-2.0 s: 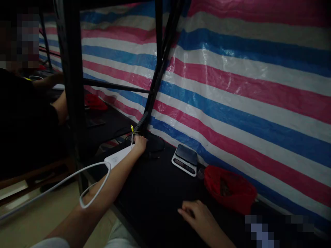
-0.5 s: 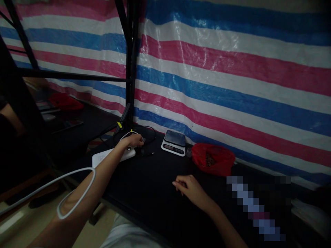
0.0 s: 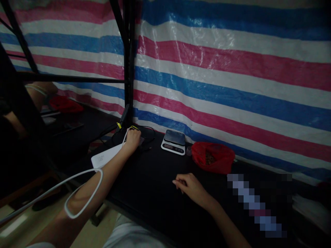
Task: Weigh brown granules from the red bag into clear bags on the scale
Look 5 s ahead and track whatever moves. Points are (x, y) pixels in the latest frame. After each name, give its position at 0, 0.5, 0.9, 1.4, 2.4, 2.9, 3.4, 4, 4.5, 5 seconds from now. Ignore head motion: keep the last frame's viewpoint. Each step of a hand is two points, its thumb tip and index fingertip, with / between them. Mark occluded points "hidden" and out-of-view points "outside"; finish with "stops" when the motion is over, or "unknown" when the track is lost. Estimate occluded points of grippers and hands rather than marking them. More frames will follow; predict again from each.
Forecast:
small clear zip bag, initially holding brown granules: (141, 141) (144, 142) hidden hidden (188, 157) (189, 157) (218, 131) (225, 143) (216, 149) (217, 149)
left hand: (139, 137)/(137, 136) (147, 141)/(142, 139) (145, 142)/(144, 144) (191, 166)/(188, 168) (186, 160)/(183, 160) (188, 157)/(185, 159) (213, 127)/(213, 132) (213, 133)/(213, 134) (218, 146)/(218, 139) (217, 138)/(216, 138)
right hand: (174, 181)/(178, 190) (174, 181)/(178, 189) (174, 181)/(178, 189) (192, 161)/(186, 170) (191, 162)/(189, 169) (199, 161)/(195, 163) (224, 134)/(217, 133) (232, 144)/(231, 137) (225, 147)/(221, 144) (228, 143)/(223, 144)

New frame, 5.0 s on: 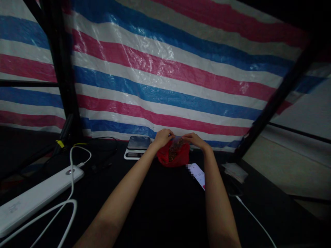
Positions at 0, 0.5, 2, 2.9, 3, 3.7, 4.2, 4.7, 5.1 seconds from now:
left hand: (174, 136)/(174, 136) (176, 139)/(176, 135) (176, 138)/(174, 139) (171, 145)/(171, 142) (171, 144)/(172, 141) (169, 143)/(169, 142) (169, 142)/(170, 142) (171, 141)/(171, 140) (172, 139)/(172, 139)

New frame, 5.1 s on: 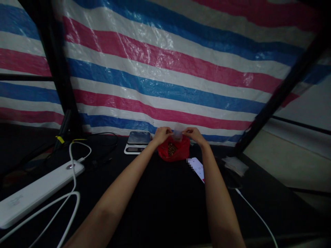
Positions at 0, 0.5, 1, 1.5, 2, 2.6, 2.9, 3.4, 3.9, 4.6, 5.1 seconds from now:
small clear zip bag, initially holding brown granules: (177, 134) (178, 134) (177, 136) (152, 170) (152, 167) (157, 156) (157, 153) (157, 153) (155, 151) (152, 151) (155, 154)
left hand: (172, 134)/(172, 133) (173, 136)/(172, 136) (170, 136)/(169, 136) (148, 165)/(145, 168) (146, 162)/(143, 172) (150, 165)/(147, 172) (149, 164)/(148, 164) (148, 162)/(149, 163) (148, 161)/(148, 162) (148, 162)/(149, 165) (150, 163)/(150, 166)
right hand: (182, 133)/(182, 133) (183, 132)/(184, 132) (184, 134)/(183, 131) (153, 180)/(155, 180) (153, 180)/(155, 181) (157, 170)/(156, 173) (160, 165)/(157, 168) (160, 165)/(156, 169) (160, 162)/(158, 166) (159, 163)/(159, 166) (158, 166)/(159, 171)

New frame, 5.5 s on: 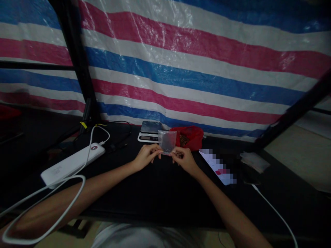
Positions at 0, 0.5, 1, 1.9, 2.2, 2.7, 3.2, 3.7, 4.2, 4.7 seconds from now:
small clear zip bag, initially holding brown granules: (167, 142) (168, 144) (167, 148) (261, 134) (254, 162) hidden hidden hidden hidden hidden
left hand: (163, 151)/(162, 153) (162, 152)/(162, 155) (165, 158)/(164, 162) (161, 148)/(163, 142) (163, 156)/(167, 152) (162, 154)/(162, 139) (161, 154)/(164, 145) (162, 154)/(165, 147) (128, 116)/(130, 115) (125, 116)/(126, 116)
right hand: (170, 154)/(171, 158) (169, 155)/(169, 159) (166, 158)/(166, 160) (255, 141)/(255, 149) (262, 154)/(261, 167) (240, 131)/(234, 143) (185, 142)/(181, 151) (190, 139)/(191, 145) (248, 161)/(251, 160) (240, 115)/(242, 112)

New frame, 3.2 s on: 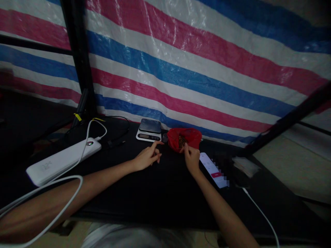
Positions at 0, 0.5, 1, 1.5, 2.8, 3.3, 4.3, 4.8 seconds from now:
small empty clear zip bag: hidden hidden (241, 161) hidden (128, 112) (131, 112) (132, 113) (135, 116)
left hand: (162, 155)/(165, 145) (162, 155)/(166, 148) (128, 112)/(130, 111) (125, 113)/(125, 112) (131, 116)/(132, 115) (133, 117)/(133, 118) (136, 118)/(134, 119) (132, 118)/(131, 119)
right hand: (186, 144)/(181, 153) (191, 141)/(191, 148) (241, 166)/(244, 165) (240, 123)/(242, 120) (133, 119)/(131, 114) (135, 119)/(133, 117) (139, 118)/(137, 118) (139, 120)/(139, 119)

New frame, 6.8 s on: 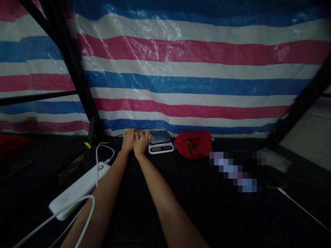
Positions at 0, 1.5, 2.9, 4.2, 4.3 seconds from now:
left hand: (137, 135)/(138, 131) (145, 137)/(140, 134) (145, 137)/(142, 135) (146, 140)/(143, 136) (145, 140)/(141, 134)
right hand: (137, 133)/(137, 134) (172, 138)/(171, 137) (166, 155)/(168, 150) (198, 138)/(193, 139) (196, 139)/(193, 141)

